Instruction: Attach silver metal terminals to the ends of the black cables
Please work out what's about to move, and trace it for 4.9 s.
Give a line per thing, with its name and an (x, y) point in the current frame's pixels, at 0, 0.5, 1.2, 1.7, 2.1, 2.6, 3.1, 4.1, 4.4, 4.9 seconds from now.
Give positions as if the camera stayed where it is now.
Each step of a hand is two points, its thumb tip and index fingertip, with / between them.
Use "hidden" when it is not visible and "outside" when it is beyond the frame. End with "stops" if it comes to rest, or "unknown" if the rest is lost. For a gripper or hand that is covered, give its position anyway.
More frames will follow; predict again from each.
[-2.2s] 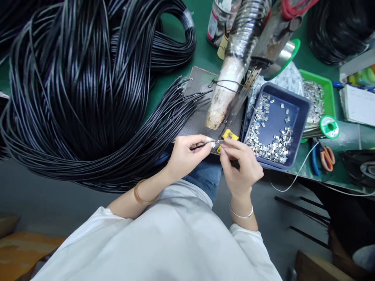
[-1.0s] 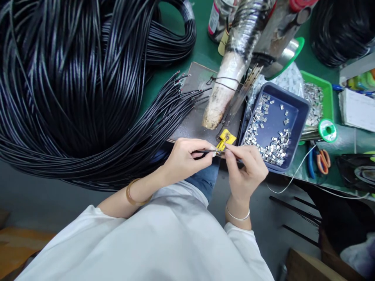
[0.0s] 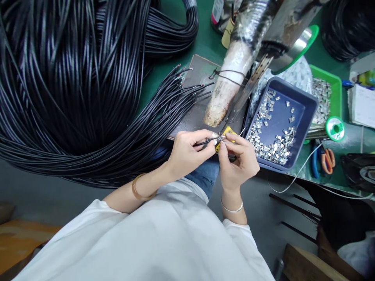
black cable: hidden hidden hidden hidden hidden hidden hidden (133, 126) (191, 126) (191, 140)
solder wire: (296, 179) (295, 177) (295, 178) (294, 175) (294, 175) (294, 175) (303, 170) (279, 96) (279, 94) (264, 139)
left hand: (213, 143)/(219, 143) (212, 144)/(217, 145) (216, 140)/(217, 142) (214, 142)/(215, 145) (213, 141)/(215, 142) (212, 143)/(214, 146) (182, 154)/(177, 128) (142, 126)/(141, 111) (185, 136)/(185, 135) (198, 141)/(197, 138)
right hand: (221, 144)/(223, 143) (220, 147)/(223, 147) (220, 144)/(220, 142) (220, 147)/(223, 147) (223, 147)/(225, 147) (222, 149)/(225, 150) (260, 180)/(276, 170) (275, 138)/(280, 139) (275, 135)/(283, 137) (266, 151)/(276, 159)

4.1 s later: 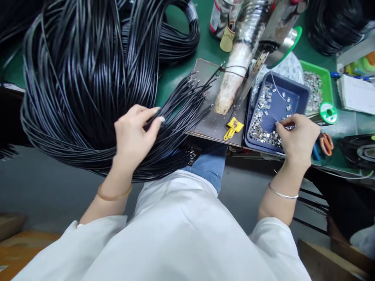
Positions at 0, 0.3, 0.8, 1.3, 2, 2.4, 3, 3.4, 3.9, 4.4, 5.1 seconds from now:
black cable: (154, 119) (201, 118) (207, 123) (216, 134) (220, 140) (216, 135) (213, 128) (213, 127) (213, 124) (212, 126) (211, 130)
silver metal terminal: hidden hidden (261, 140) (230, 133) (231, 136) (231, 135) (230, 128) (229, 124) (229, 122) (230, 123) (227, 127)
solder wire: (275, 87) (275, 86) (267, 120) (300, 152) (296, 150) (294, 148) (293, 148) (293, 146) stops
left hand: (162, 118)/(159, 106) (196, 126)/(196, 127) (214, 123)/(211, 122) (235, 135)/(228, 140) (226, 137)/(228, 141) (230, 136)/(225, 141) (228, 129)/(228, 131) (227, 126)/(228, 128) (229, 123)/(226, 126) (227, 125)/(229, 127) (227, 130)/(224, 134)
right hand: (275, 125)/(281, 126) (275, 123)/(283, 123) (270, 130)/(279, 135) (233, 134)/(231, 134) (232, 138)/(232, 137) (235, 137)/(234, 135) (236, 135)/(237, 134) (231, 134)/(233, 136) (230, 132)/(233, 132) (230, 132)/(232, 129) (231, 133)/(233, 132)

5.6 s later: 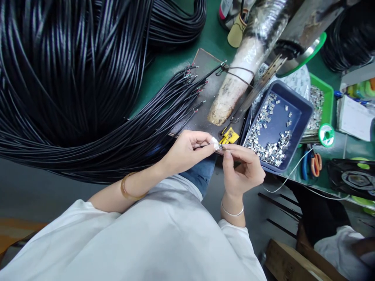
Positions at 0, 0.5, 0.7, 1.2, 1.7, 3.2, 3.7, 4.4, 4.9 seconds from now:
black cable: (203, 145) (204, 138) (203, 137) (203, 137) (199, 171) hidden hidden hidden hidden
black cable: hidden hidden hidden hidden (188, 138) (204, 146) (205, 151) (205, 145) (203, 139)
silver metal terminal: (223, 148) (221, 139) (223, 137) (222, 138) (213, 172) hidden hidden hidden hidden
silver metal terminal: hidden hidden hidden hidden hidden (229, 147) (224, 151) (223, 149) (222, 140)
solder wire: (288, 178) (289, 174) (289, 174) (290, 171) hidden (294, 187) (294, 183) (292, 184) (291, 180)
left hand: (222, 153)/(219, 153) (221, 142)/(222, 144) (221, 140)/(224, 141) (221, 140)/(223, 141) (206, 172)/(208, 173) (224, 151)/(216, 153) (220, 153)/(222, 156) (225, 151)/(218, 150) (221, 142)/(219, 145)
right hand: (225, 152)/(227, 151) (222, 146)/(223, 145) (222, 144)/(224, 143) (221, 147)/(224, 148) unknown

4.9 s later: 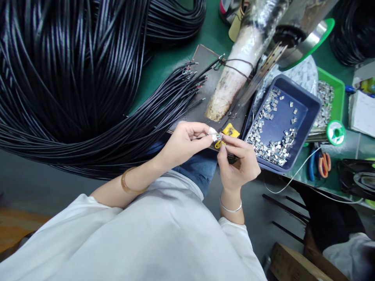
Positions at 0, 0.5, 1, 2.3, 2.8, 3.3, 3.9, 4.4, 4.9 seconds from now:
black cable: (200, 136) (202, 130) (201, 133) (200, 136) (201, 137) (200, 145) (204, 136) (204, 134) (202, 160)
silver metal terminal: (220, 137) (221, 131) (222, 133) (221, 134) (222, 135) (219, 148) (223, 136) (224, 134) (215, 163)
solder wire: (292, 179) (291, 175) (291, 174) (292, 172) (292, 173) (290, 178) (291, 175) (292, 171) (306, 156)
left hand: (219, 139)/(217, 142) (222, 133)/(221, 136) (217, 135)/(217, 139) (219, 139)/(218, 142) (219, 139)/(219, 143) (216, 152)/(211, 151) (219, 139)/(217, 142) (219, 136)/(219, 139) (207, 164)/(210, 168)
right hand: (221, 146)/(223, 147) (222, 140)/(223, 140) (221, 141)/(224, 141) (221, 141)/(224, 143) (220, 142)/(222, 144) (222, 150)/(225, 152) (224, 144)/(227, 143) (220, 140)/(222, 142) (275, 163)/(293, 162)

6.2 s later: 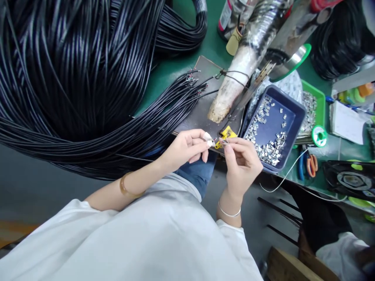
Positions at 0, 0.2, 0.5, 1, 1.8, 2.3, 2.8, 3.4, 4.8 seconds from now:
black cable: (200, 140) (202, 142) (203, 146) (204, 147) (202, 147) (202, 144) (202, 135) stops
silver metal terminal: (224, 143) (219, 142) (221, 145) (219, 147) (219, 148) (221, 143) (219, 135) (223, 133) (224, 134)
solder wire: (285, 179) (285, 178) (286, 176) (284, 173) (282, 172) (282, 171) (283, 171) (283, 169) (283, 166)
left hand: (214, 143)/(209, 145) (219, 149)/(212, 147) (219, 149)/(218, 150) (224, 149)/(215, 155) (225, 159)/(216, 159) (219, 148)/(214, 147) (220, 138)/(218, 141) stops
right hand: (227, 146)/(226, 147) (221, 145)/(220, 144) (222, 147)/(221, 146) (221, 148)/(221, 147) (220, 152)/(219, 149) (235, 156)/(232, 150) (220, 145)/(223, 146) (222, 140)/(224, 140) (221, 140)/(223, 140)

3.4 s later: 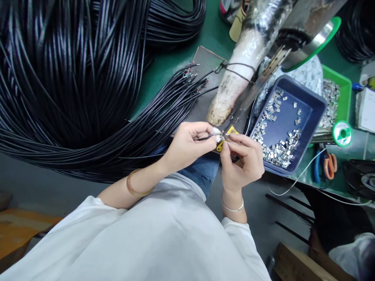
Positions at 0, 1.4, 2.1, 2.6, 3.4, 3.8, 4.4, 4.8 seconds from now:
left hand: (221, 139)/(219, 143) (222, 140)/(221, 144) (219, 138)/(217, 145) (214, 146)/(221, 148) (220, 144)/(223, 145) stops
right hand: (224, 144)/(226, 144) (223, 144)/(225, 144) (223, 142)/(225, 141) (233, 152)/(235, 145) (231, 149)/(235, 149) (224, 144)/(227, 146) (223, 144)/(226, 146) (222, 143)/(224, 145)

